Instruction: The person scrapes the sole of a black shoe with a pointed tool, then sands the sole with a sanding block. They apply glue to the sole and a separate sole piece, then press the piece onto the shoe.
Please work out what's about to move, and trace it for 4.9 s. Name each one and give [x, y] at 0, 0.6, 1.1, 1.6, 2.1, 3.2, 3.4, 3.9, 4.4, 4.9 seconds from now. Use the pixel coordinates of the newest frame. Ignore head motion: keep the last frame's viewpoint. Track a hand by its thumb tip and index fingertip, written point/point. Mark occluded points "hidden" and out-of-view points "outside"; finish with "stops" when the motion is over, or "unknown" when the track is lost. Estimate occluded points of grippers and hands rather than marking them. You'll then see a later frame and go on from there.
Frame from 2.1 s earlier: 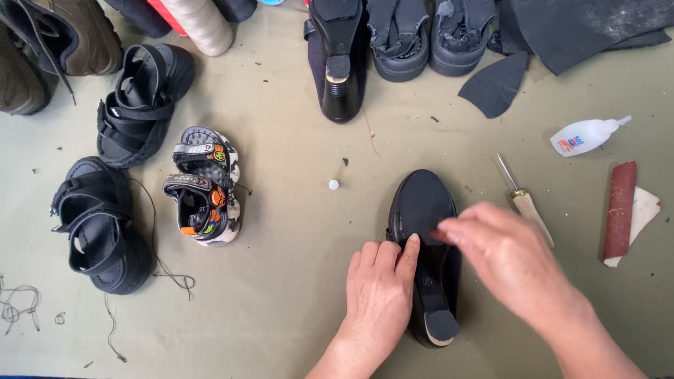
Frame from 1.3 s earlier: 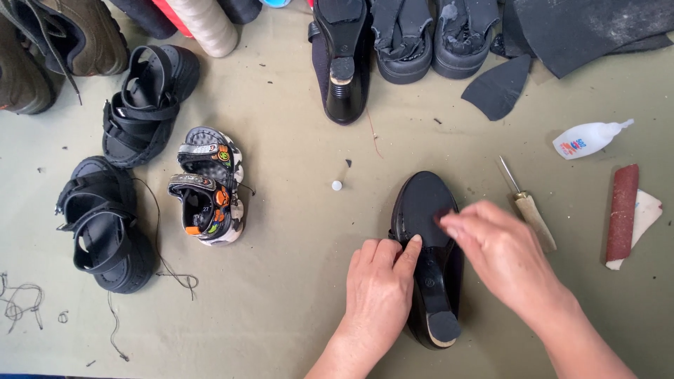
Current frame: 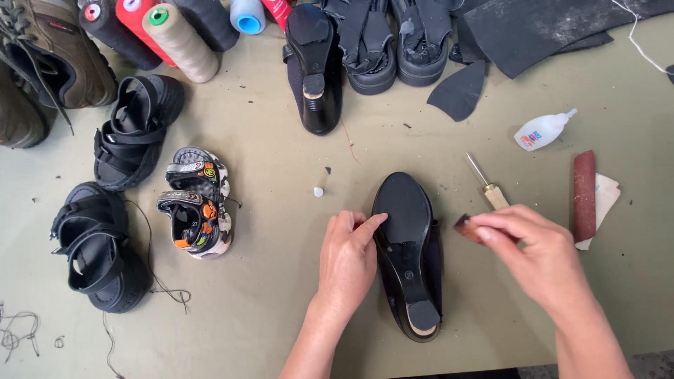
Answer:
wooden-handled awl: [494, 194] [494, 194] [494, 194] [493, 197] [469, 180] [435, 136] [436, 152] [459, 163] [481, 172] [449, 188]
small brown sandpaper piece: [470, 228] [603, 224] [633, 224] stops
left hand: [358, 233]/[383, 213] [364, 236]/[386, 214] [380, 234]/[390, 216] [397, 242]/[399, 224] [382, 244]/[396, 225] [372, 250]/[394, 225] stops
right hand: [484, 232]/[473, 223] [621, 224]/[621, 211] [658, 234]/[666, 220] [495, 214]/[501, 192] [455, 183]/[458, 166] [435, 131]/[433, 116] [430, 154]/[427, 140] [462, 155]/[455, 140] [489, 157]/[496, 131] [451, 186]/[455, 175]

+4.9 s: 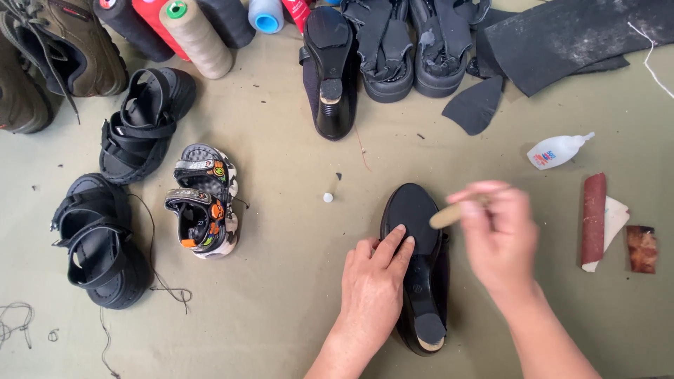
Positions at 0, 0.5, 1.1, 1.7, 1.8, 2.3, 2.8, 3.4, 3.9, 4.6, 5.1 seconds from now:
wooden-handled awl: [469, 206] [416, 180] [395, 219] [429, 273] [416, 272] [448, 270] [495, 313] [521, 342] [491, 354] [522, 342] [520, 341]
left hand: [382, 265]/[408, 239] [381, 239]/[405, 236] [390, 245]/[373, 217] [372, 244]/[393, 233] [369, 244]/[391, 234] [373, 246]/[394, 235] [381, 278]/[386, 260] [430, 352]/[427, 321] [426, 351]/[420, 324] [443, 353]/[413, 338] [408, 351]/[419, 323]
right hand: [471, 204]/[476, 194] [415, 180]/[415, 163] [392, 209]/[396, 202] [443, 264]/[437, 242] [421, 263]/[418, 242] [453, 261]/[457, 242] [496, 296]/[482, 268] [523, 335]/[519, 315] [484, 345]/[494, 335] [521, 332]/[534, 328] [520, 333]/[530, 326]

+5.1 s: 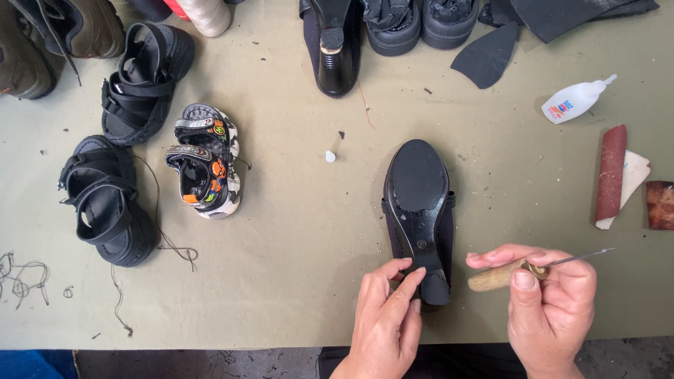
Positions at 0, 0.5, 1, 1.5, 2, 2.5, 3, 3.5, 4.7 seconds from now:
wooden-handled awl: [524, 272] [524, 273] [523, 274] [513, 276] [509, 273] [499, 279] [452, 260] [497, 275] [441, 244]
left hand: [410, 298]/[421, 270] [441, 302]/[426, 269] [443, 312]/[433, 270] [434, 302]/[430, 287] [437, 298]/[437, 286] [443, 318]/[443, 299] [440, 321]/[441, 301] [439, 320]/[439, 300] [439, 325]/[441, 302]
right hand: [525, 275]/[537, 268] [526, 275]/[536, 267] [525, 279]/[536, 271] [512, 280]/[524, 272] [506, 275]/[519, 271] [510, 289]/[480, 298] [446, 253]/[434, 272] [529, 276]/[490, 289] [433, 250]/[432, 231]

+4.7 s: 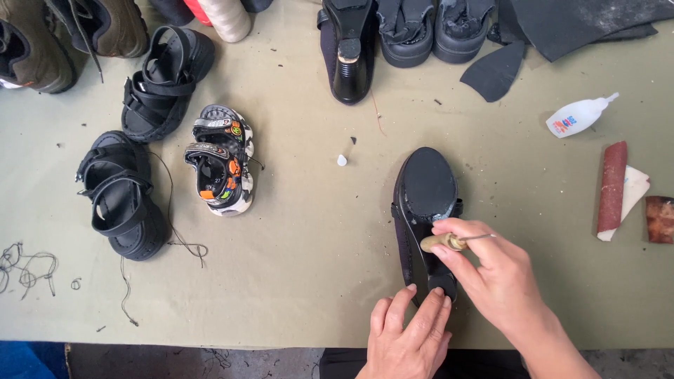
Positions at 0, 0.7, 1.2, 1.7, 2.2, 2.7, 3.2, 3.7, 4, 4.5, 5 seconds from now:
wooden-handled awl: [450, 242] [482, 269] [498, 272] [496, 271] [539, 312] [470, 303] [498, 299] [497, 305] [494, 301] [508, 305] [502, 310]
left hand: [444, 323]/[448, 299] [444, 321]/[447, 300] [442, 320]/[445, 302] [444, 323]/[447, 304] [439, 321]/[444, 301] [439, 327]/[409, 268] [438, 322]/[425, 281] [435, 322]/[428, 284] [434, 320]/[427, 290] [438, 319]/[430, 292] [437, 319]/[425, 286]
right hand: [442, 247]/[440, 229] [467, 274]/[465, 247] [483, 281]/[492, 247] [485, 277]/[489, 255] [531, 319]/[537, 293] [467, 310]/[461, 285] [496, 305]/[484, 284] [487, 303]/[477, 285] [483, 302]/[472, 283] [496, 312]/[485, 286] [492, 310]/[477, 292]

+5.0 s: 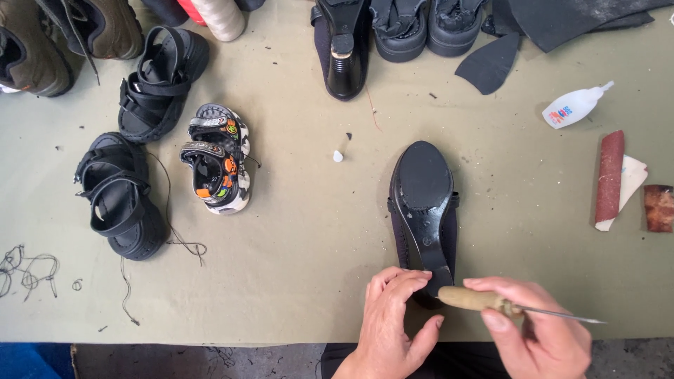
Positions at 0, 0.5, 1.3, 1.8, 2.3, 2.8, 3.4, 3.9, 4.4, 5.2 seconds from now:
wooden-handled awl: [500, 304] [537, 250] [400, 158] [449, 106] [499, 169] [474, 205] [533, 230] [526, 256] [524, 265] [512, 269]
left hand: [436, 315]/[423, 282] [431, 293]/[422, 260] [396, 227]/[408, 202] [389, 226]/[409, 201] [389, 217]/[411, 200] [394, 208]/[415, 197] [392, 211]/[415, 199] [425, 273]/[422, 250] [445, 290]/[445, 269] [449, 296]/[441, 260]
right hand: [490, 305]/[475, 287] [529, 255]/[538, 230] [398, 162]/[400, 151] [437, 111]/[444, 96] [488, 171]/[499, 154] [469, 209]/[470, 192] [533, 232]/[538, 203] [519, 263]/[536, 221] [512, 276]/[528, 235] [513, 272]/[506, 237]

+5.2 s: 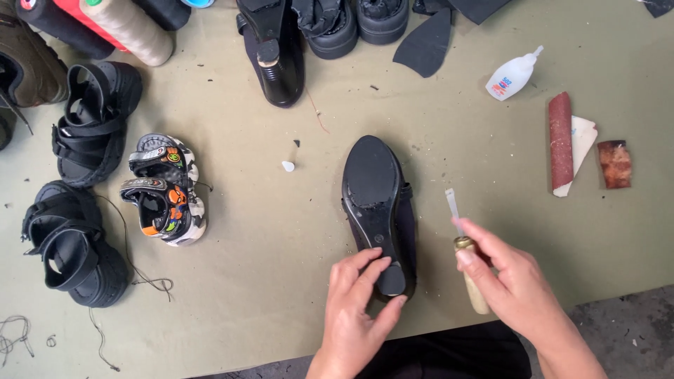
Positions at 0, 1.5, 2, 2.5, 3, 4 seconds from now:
black heeled shoe: [379, 216] [379, 216] [372, 216] [365, 217] [368, 211] [373, 214]
wooden-handled awl: [465, 253] [440, 238] [446, 228] [425, 221] [424, 228] [415, 220]
left hand: [402, 293]/[387, 259] [383, 295]/[375, 258] [388, 290]/[373, 259] [380, 297]/[337, 251] [383, 284]/[347, 255] [366, 285]/[363, 261]
right hand: [465, 256]/[457, 220] [440, 246]/[424, 223] [452, 235]/[435, 213] [424, 232]/[414, 211] [424, 240]/[413, 216] [425, 235]/[404, 214]

